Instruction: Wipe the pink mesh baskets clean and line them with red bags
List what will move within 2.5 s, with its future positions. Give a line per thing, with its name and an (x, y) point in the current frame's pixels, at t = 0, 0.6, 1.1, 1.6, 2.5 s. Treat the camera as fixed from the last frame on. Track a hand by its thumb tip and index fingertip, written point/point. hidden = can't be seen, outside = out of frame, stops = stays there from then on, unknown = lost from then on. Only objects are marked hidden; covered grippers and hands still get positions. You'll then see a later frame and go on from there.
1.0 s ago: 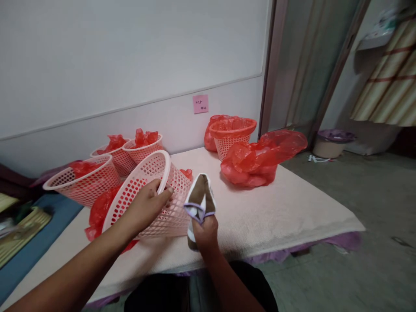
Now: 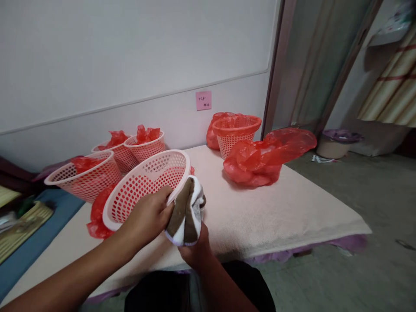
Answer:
pink mesh basket: (151, 191) (162, 187) (147, 195) (163, 188) (157, 186)
brown and white striped cloth: (186, 212) (206, 207) (209, 206) (211, 205) hidden
left hand: (175, 200)/(173, 206) (170, 221)/(177, 208) (164, 213)/(163, 218) (182, 187)/(182, 187) (169, 211)/(169, 213)
right hand: (176, 235)/(181, 213) (204, 205)/(204, 200) unknown

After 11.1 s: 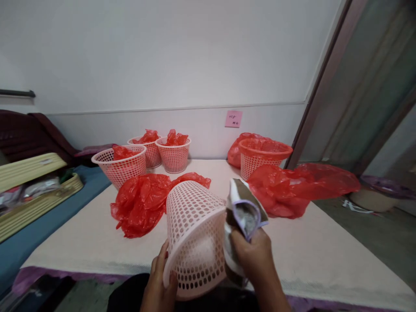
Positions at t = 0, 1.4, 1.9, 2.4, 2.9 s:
pink mesh basket: (196, 236) hidden (192, 212) (197, 210) (196, 209)

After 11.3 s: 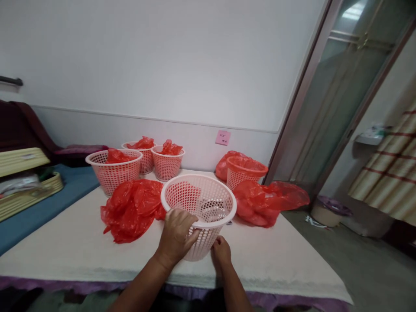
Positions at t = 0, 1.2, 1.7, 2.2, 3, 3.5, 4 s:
pink mesh basket: (199, 214) (197, 210) (195, 208) (196, 207) stops
left hand: (197, 226)/(198, 223) (201, 226)/(200, 218) (200, 226)/(199, 218) (203, 224)/(201, 218) (184, 225)/(183, 214) (165, 226)/(166, 224) unknown

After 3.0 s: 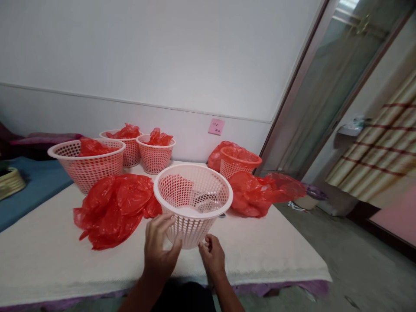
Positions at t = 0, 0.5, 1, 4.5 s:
red plastic bag: (117, 208) (117, 208) (117, 208) (256, 188)
left hand: (176, 230)/(175, 219) (154, 227)/(156, 225) unknown
right hand: (202, 242)/(205, 236) (207, 236)/(207, 236) (207, 239)/(207, 237) (301, 201)/(296, 200)

